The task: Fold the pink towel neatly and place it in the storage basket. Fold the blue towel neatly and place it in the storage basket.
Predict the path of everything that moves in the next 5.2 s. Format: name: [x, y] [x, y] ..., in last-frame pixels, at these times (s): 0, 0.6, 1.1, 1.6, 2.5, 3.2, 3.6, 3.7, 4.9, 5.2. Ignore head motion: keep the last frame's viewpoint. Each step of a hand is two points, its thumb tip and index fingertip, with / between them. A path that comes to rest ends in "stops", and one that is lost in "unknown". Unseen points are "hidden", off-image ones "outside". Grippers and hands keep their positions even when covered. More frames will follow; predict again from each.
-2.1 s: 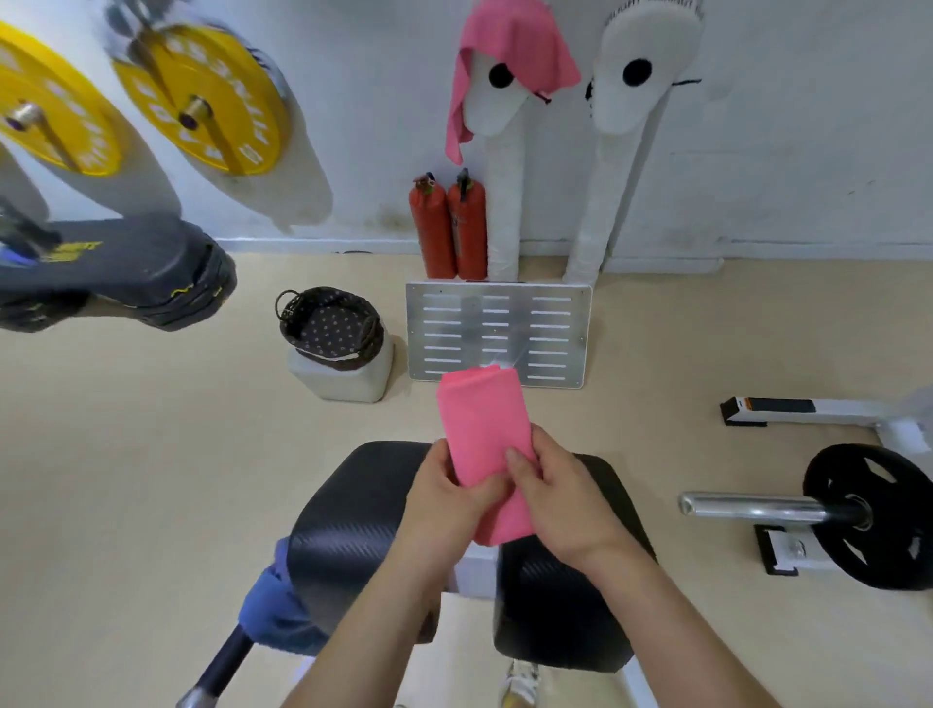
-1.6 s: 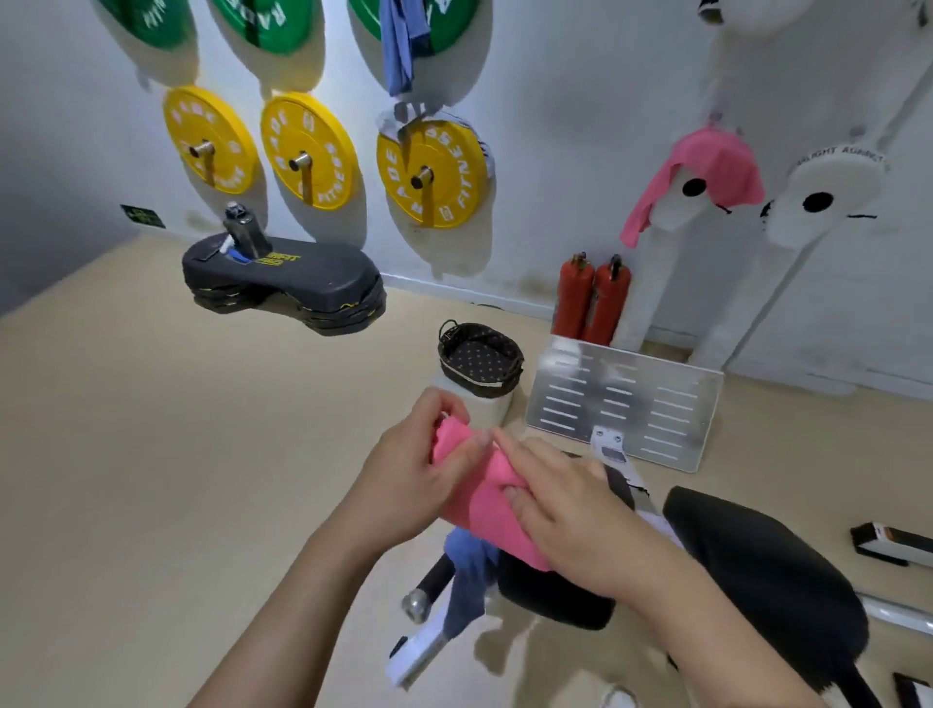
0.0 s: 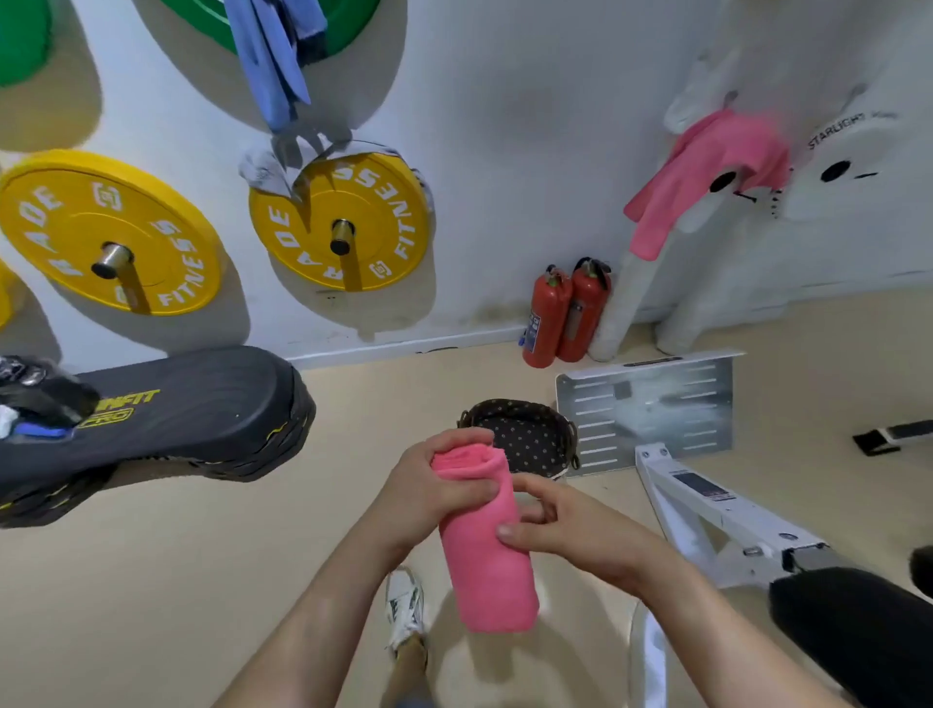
folded pink towel: [485, 540] [497, 399] [494, 429] [498, 430] [492, 440] stops
left hand: [494, 493]/[496, 442] [483, 398]/[486, 379] [492, 432]/[492, 421] [492, 439]/[493, 427] [523, 341]/[526, 347] [709, 362]/[732, 374] [838, 666]/[813, 666] outside outside unknown
right hand: [494, 536]/[481, 500] [504, 406]/[505, 397] [495, 437]/[494, 438] [505, 447]/[496, 435] [552, 371]/[547, 361] [776, 433]/[791, 396] outside outside outside unknown

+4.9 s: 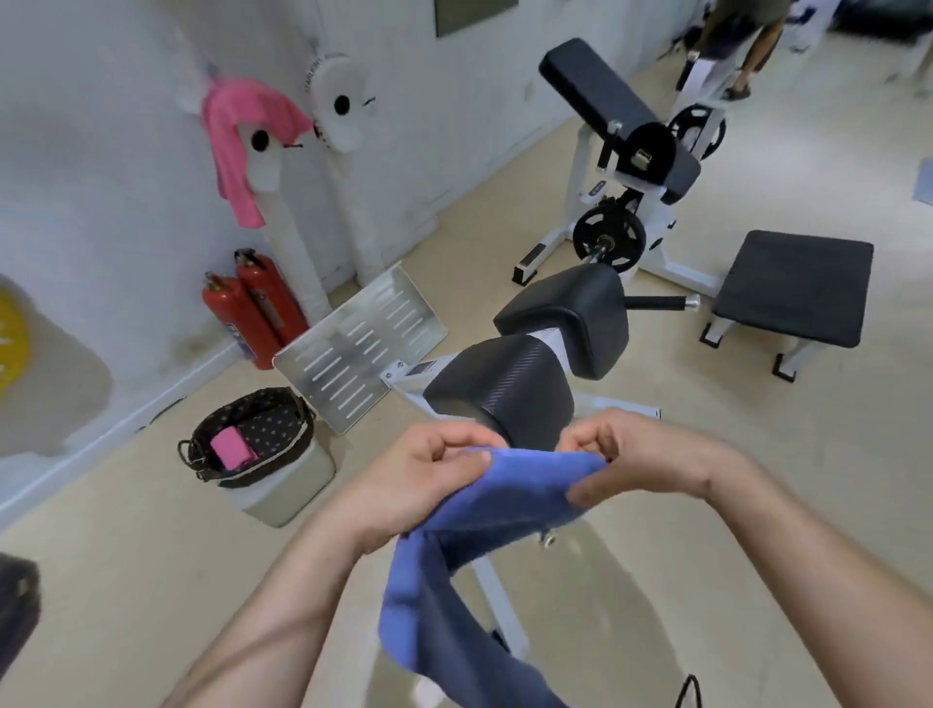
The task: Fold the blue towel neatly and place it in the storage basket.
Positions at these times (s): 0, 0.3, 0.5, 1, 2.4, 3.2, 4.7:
blue towel: [459, 533] [642, 563] [677, 502] [641, 316] [557, 294] [547, 311] [528, 313]
left hand: [492, 456]/[514, 462] [553, 515]/[527, 493] [580, 481]/[571, 469] [469, 320]/[483, 328] [606, 304]/[594, 298] [602, 330]/[604, 317] [485, 412]/[484, 419]
right hand: [571, 504]/[580, 485] [677, 387]/[696, 390] [725, 335]/[734, 350] [694, 228]/[696, 240] [624, 273]/[631, 280] [559, 272]/[568, 275] [517, 426]/[480, 410]

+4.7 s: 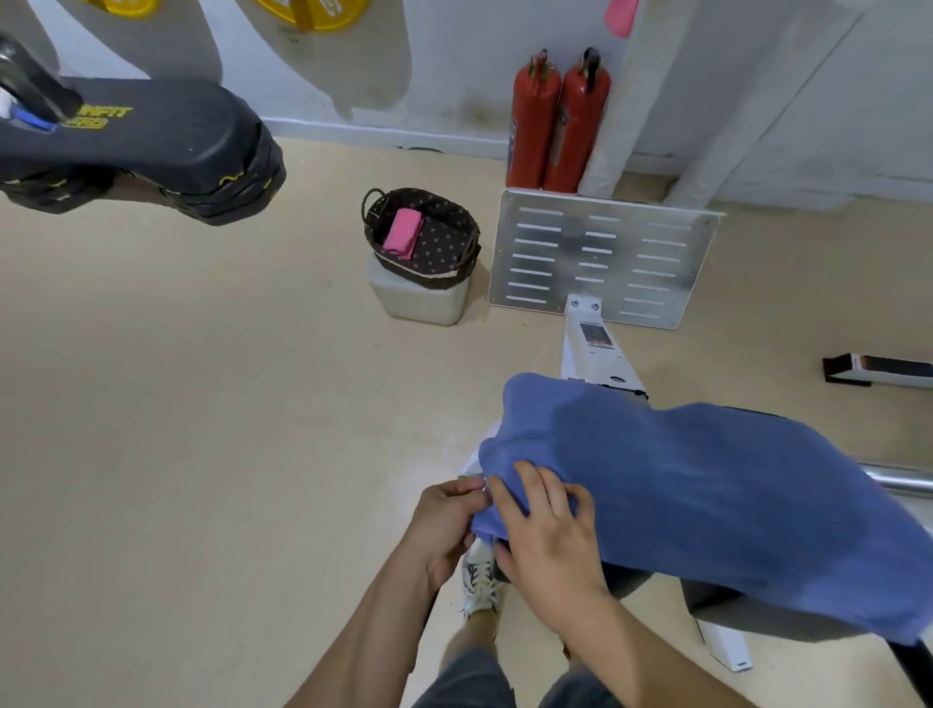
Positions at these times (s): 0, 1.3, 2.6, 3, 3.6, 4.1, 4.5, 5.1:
blue towel: [692, 496] [710, 487] [753, 491] [821, 517] [818, 510] [786, 523] [784, 508] [811, 482]
left hand: [493, 503]/[495, 500] [508, 405]/[504, 406] [626, 323]/[636, 320] [805, 353]/[807, 358] [832, 360]/[829, 363] [823, 423]/[815, 431] [807, 414]/[817, 418] [835, 392]/[842, 384]
right hand: [509, 553]/[501, 489] [572, 464]/[564, 480] [797, 512]/[780, 525] outside outside outside/[921, 484] [807, 422]/[800, 430] [836, 386]/[824, 389]

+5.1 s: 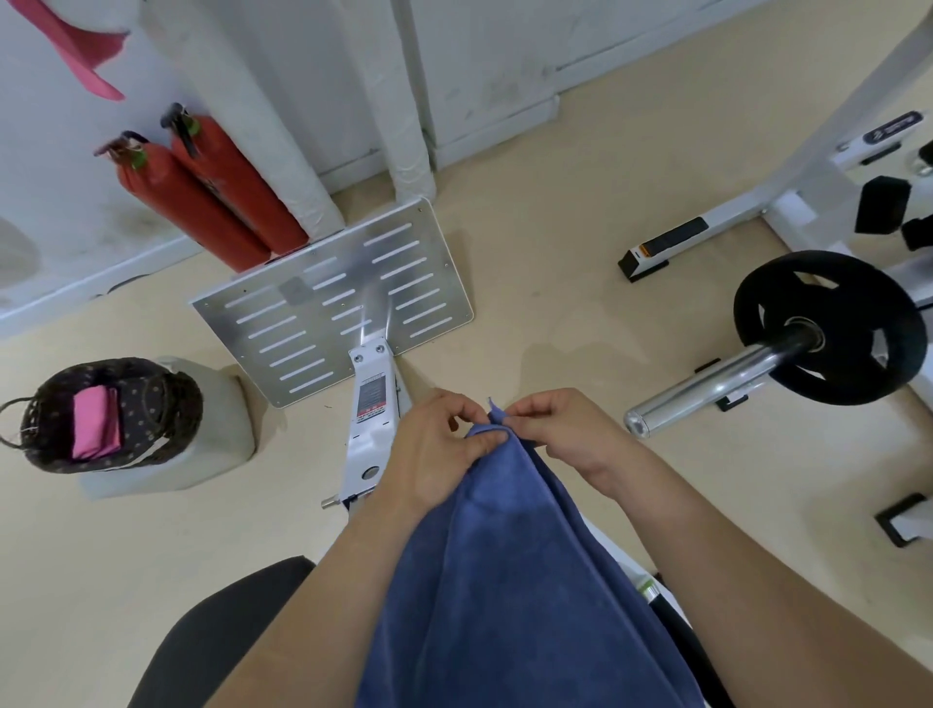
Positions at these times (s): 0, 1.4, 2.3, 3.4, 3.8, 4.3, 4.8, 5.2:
blue towel: [510, 591] [495, 622] outside outside outside outside outside outside
left hand: [501, 430]/[492, 426] [461, 415]/[467, 402] outside outside outside outside outside outside
right hand: [500, 420]/[498, 425] [515, 509]/[519, 495] [678, 631]/[687, 635] [789, 509]/[642, 477] outside outside outside outside

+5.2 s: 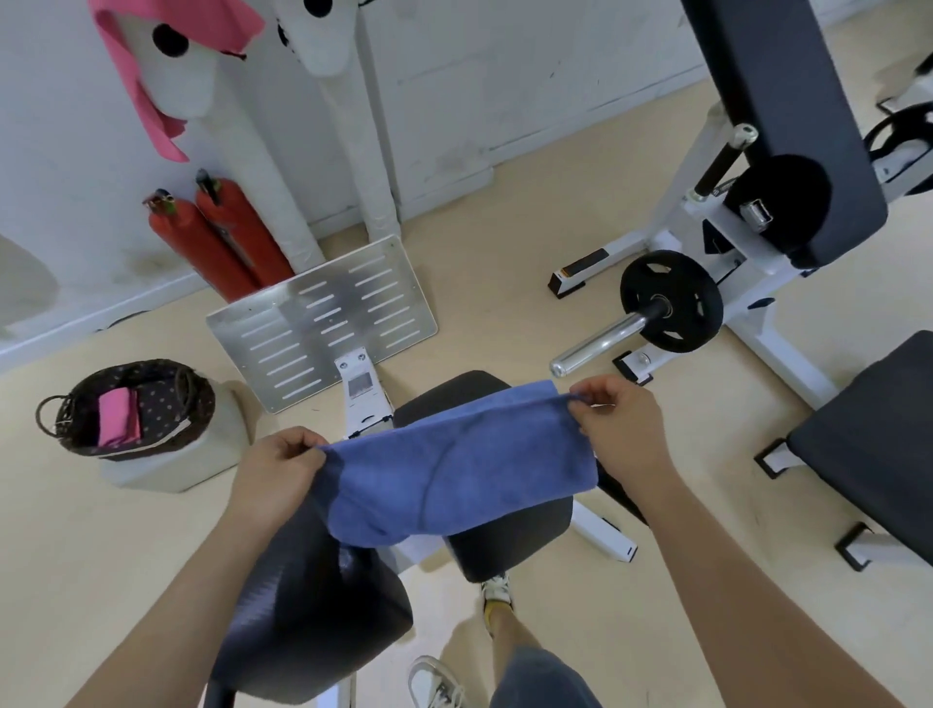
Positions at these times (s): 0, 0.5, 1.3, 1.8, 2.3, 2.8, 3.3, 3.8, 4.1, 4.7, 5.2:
blue towel: [459, 464] [501, 455] [495, 441] [466, 384] [375, 208] [396, 272] [430, 320] [473, 431] [485, 438] [493, 468] [489, 454]
left hand: [312, 459]/[328, 460] [531, 398]/[529, 396] [527, 371]/[532, 368] [460, 316]/[465, 305] [298, 163]/[294, 158] [324, 246]/[334, 226] [392, 381]/[400, 371] [448, 529]/[462, 515] [475, 545]/[490, 539] [475, 634]/[490, 613] [405, 405]/[420, 393]
right hand: [578, 403]/[569, 394] [556, 378]/[556, 366] [539, 373]/[544, 367] [530, 393]/[540, 390] [421, 160]/[438, 170] [428, 211]/[439, 216] [508, 325]/[506, 324] [561, 461]/[565, 465] [598, 450]/[594, 467] [615, 478]/[600, 487] [457, 353]/[454, 348]

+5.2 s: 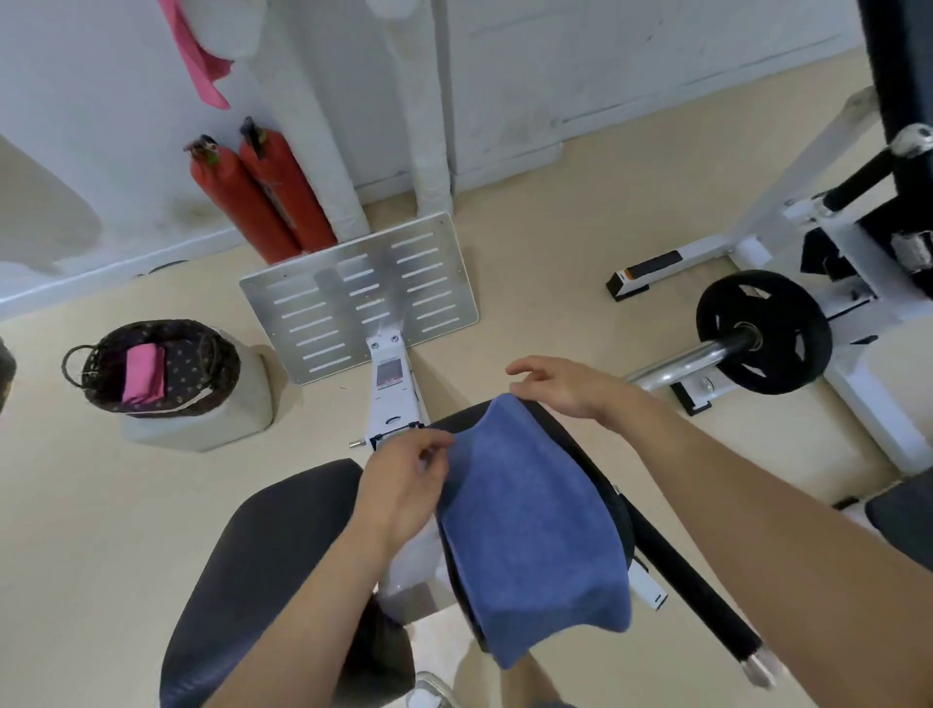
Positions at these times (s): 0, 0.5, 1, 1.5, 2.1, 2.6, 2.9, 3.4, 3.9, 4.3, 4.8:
blue towel: [532, 526] [524, 513] [529, 523] [529, 512] [522, 510] [529, 525] [525, 544] [541, 592] [530, 555] [529, 546] [528, 546]
left hand: [438, 446]/[457, 432] [450, 447]/[441, 444] [439, 440]/[444, 432] [423, 410]/[435, 392] [516, 605]/[530, 598] [534, 630]/[545, 573] outside/[545, 650] [549, 646]/[534, 668] [473, 499]/[483, 504] [463, 476]/[468, 477] [472, 487]/[465, 486]
right hand: [508, 387]/[503, 375] [505, 410]/[506, 416] [499, 423]/[501, 412] [512, 385]/[505, 349] [581, 561]/[608, 543] [600, 599]/[608, 585] outside/[563, 618] [616, 615]/[625, 616] [555, 458]/[556, 451] [548, 451]/[546, 448] [545, 468]/[533, 463]

